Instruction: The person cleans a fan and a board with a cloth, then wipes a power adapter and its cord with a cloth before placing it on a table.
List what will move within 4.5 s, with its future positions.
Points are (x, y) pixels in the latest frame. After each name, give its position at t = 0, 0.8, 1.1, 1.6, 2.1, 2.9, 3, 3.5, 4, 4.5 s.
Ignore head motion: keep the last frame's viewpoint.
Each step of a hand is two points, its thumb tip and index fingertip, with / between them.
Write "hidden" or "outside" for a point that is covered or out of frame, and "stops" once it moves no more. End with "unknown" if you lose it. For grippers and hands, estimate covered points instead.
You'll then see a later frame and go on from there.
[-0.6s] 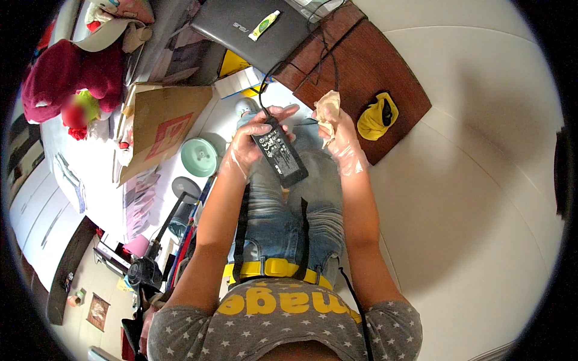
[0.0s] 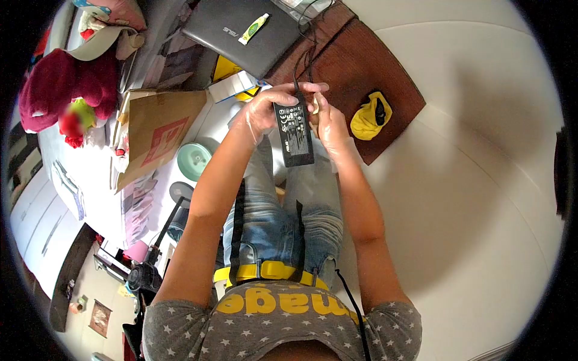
black power adapter with cord: (294, 132) (291, 131) (288, 131) (289, 133) (295, 134) (306, 139) (308, 133) (330, 124) (349, 105) (373, 82)
pale yellow cloth: (315, 106) (336, 111) (341, 112) (344, 111) (339, 110) (343, 111) (352, 113) (355, 118) (361, 110) (369, 106)
left hand: (292, 100)/(319, 88) (276, 100)/(302, 81) (270, 103)/(296, 83) (273, 106)/(302, 88) (284, 113)/(311, 92) (306, 119)/(317, 104) (302, 113)/(309, 99) (331, 102)/(329, 96) (340, 82)/(343, 83) (315, 98)/(315, 100)
right hand: (324, 96)/(309, 106) (343, 103)/(330, 95) (353, 103)/(337, 90) (359, 106)/(341, 89) (338, 108)/(338, 93) (338, 107)/(341, 103) (348, 107)/(351, 104) (351, 116)/(352, 114) (347, 117)/(359, 108) (384, 84)/(369, 80)

